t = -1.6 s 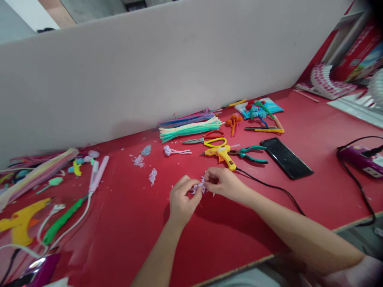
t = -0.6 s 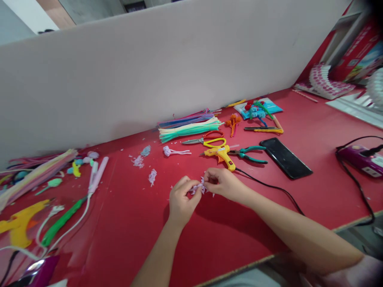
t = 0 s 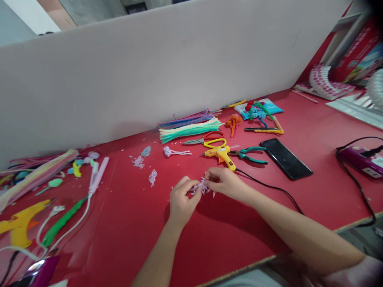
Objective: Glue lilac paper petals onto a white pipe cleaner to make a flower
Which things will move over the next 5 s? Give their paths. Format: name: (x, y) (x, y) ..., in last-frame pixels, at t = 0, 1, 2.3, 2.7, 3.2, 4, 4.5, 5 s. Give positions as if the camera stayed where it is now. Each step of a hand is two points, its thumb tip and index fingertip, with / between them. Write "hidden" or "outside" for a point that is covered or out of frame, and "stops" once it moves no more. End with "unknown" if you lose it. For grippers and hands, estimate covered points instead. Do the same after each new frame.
small yellow hot glue gun: (222, 155) (221, 158) (214, 168) (213, 168) (213, 168) (217, 153) (222, 153) (222, 153)
pipe cleaner stem with lilac flower bud: (200, 186) (186, 173) (183, 173) (183, 173) (184, 173) (186, 174) (194, 178) (194, 178)
left hand: (200, 186)/(202, 187) (186, 177)/(189, 177) (182, 176)/(186, 181) (182, 176)/(185, 180) (182, 176)/(186, 180) (186, 177)/(189, 176) (193, 180)/(195, 181) (194, 180)/(196, 181)
right hand: (207, 181)/(209, 183) (220, 168)/(215, 166) (209, 172)/(218, 181) (209, 171)/(220, 182) (209, 172)/(220, 182) (221, 163)/(224, 164) (222, 167)/(223, 167) (215, 170)/(213, 172)

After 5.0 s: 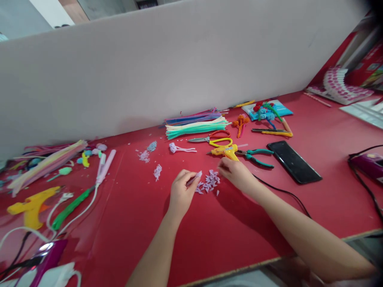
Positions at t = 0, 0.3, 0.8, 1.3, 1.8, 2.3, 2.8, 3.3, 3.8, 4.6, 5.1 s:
pipe cleaner stem with lilac flower bud: (199, 175) (201, 176) (203, 179) (204, 180) (204, 178) (204, 180) (203, 181) (203, 181) (204, 180) (203, 181) (202, 178)
lilac paper petal: (219, 168) (210, 172) (206, 176) (206, 178) (207, 177) hidden hidden hidden hidden hidden hidden
left hand: (199, 177)/(201, 179) (201, 179)/(203, 179) (205, 181)/(207, 182) (206, 181)/(207, 182) (204, 181)/(206, 182) (205, 182)/(206, 182) (205, 183)/(205, 184) (204, 182)/(205, 184) (206, 183)/(207, 183) (204, 182)/(206, 184) (202, 180)/(204, 183)
right hand: (220, 169)/(218, 171) (212, 175)/(212, 176) (207, 177)/(210, 179) (209, 176)/(211, 179) (210, 176)/(211, 178) (211, 177)/(212, 179) (210, 179)/(210, 182) (211, 180)/(210, 181) (211, 179)/(212, 182) (210, 181)/(211, 183) (228, 157)/(232, 155)

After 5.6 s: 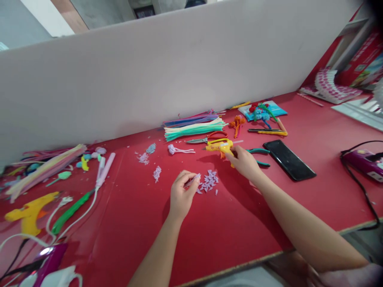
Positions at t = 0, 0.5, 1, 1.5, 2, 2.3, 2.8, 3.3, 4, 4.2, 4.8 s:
small yellow hot glue gun: (223, 147) (226, 153) (219, 165) (218, 164) (218, 164) (218, 164) (218, 164) (217, 164) (222, 156) stops
pipe cleaner stem with lilac flower bud: (198, 177) (191, 171) (187, 170) (188, 170) (188, 170) (188, 170) (188, 170) (188, 170) (190, 170) stops
left hand: (198, 178)/(200, 179) (191, 173)/(195, 173) (186, 172)/(191, 176) (187, 172)/(192, 173) (186, 172)/(192, 174) (186, 172)/(192, 173) (187, 172)/(192, 173) (187, 173)/(193, 174) (189, 173)/(193, 171) (190, 173)/(194, 173) (191, 173)/(195, 175)
right hand: (227, 154)/(230, 155) (223, 166)/(219, 166) (217, 169)/(221, 182) (216, 167)/(222, 181) (216, 167)/(224, 181) (216, 166)/(224, 180) (216, 166)/(225, 180) (215, 169)/(222, 179) (225, 162)/(230, 164) (220, 187)/(215, 188) (217, 185)/(212, 187)

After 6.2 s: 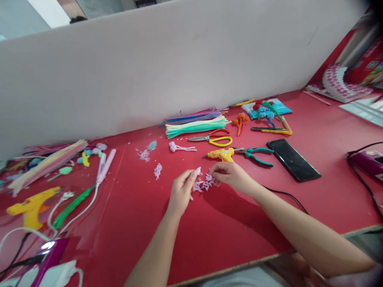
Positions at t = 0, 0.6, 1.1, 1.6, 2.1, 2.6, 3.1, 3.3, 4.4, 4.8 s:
pipe cleaner stem with lilac flower bud: (197, 172) (203, 175) (204, 175) stops
left hand: (197, 173)/(202, 174) (203, 176)/(208, 179) (204, 176)/(207, 181) (205, 178)/(210, 178) (207, 180)/(209, 179) (204, 180)/(207, 178) (204, 184)/(206, 177) stops

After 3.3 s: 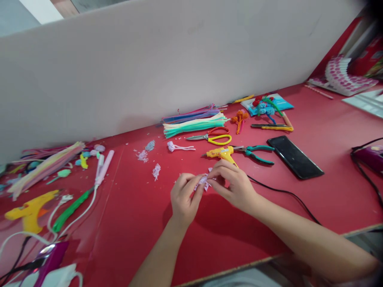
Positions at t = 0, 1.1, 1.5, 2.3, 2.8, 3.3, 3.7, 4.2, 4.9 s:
small yellow hot glue gun: (224, 153) (224, 153) (224, 153) (224, 153) (224, 154) (220, 144) (219, 161) (217, 164) (217, 164)
pipe cleaner stem with lilac flower bud: (202, 180) (202, 180) (203, 179) (203, 180) (190, 172) (187, 170) stops
left hand: (202, 185)/(205, 176) (201, 184)/(205, 176) (201, 184)/(206, 177) (202, 185)/(206, 178) (190, 172)/(197, 174) (188, 171)/(193, 173) stops
right hand: (211, 180)/(208, 181) (211, 179)/(208, 180) (211, 179)/(209, 181) (210, 181)/(209, 182) (226, 160)/(233, 160) (226, 154)/(224, 154) (217, 173)/(214, 175) (213, 169)/(220, 179) (212, 169)/(223, 180)

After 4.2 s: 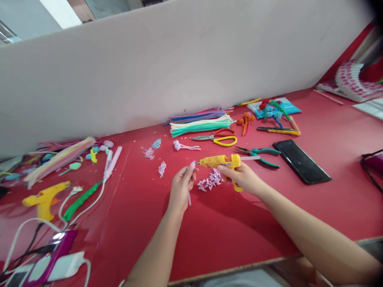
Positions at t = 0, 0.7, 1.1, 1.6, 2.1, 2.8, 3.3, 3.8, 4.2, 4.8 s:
small yellow hot glue gun: (224, 163) (223, 163) (223, 163) (223, 163) (223, 165) (228, 157) stops
pipe cleaner stem with lilac flower bud: (192, 167) (193, 166) (193, 166) (193, 166) (191, 166) (198, 169) (200, 169) (206, 173) stops
lilac paper petal: hidden hidden hidden hidden hidden hidden (219, 173) (210, 171) stops
left hand: (194, 168)/(197, 170) (194, 168)/(198, 171) (195, 168)/(198, 171) (195, 168)/(199, 171) (192, 168)/(195, 170) (197, 170)/(200, 173) (200, 171)/(203, 174) (207, 174)/(208, 179) stops
right hand: (219, 168)/(226, 178) (218, 168)/(228, 179) (218, 167)/(228, 179) (218, 167)/(228, 179) (217, 172)/(218, 175) (229, 162)/(233, 161) (221, 172)/(220, 176) (213, 171)/(213, 172) stops

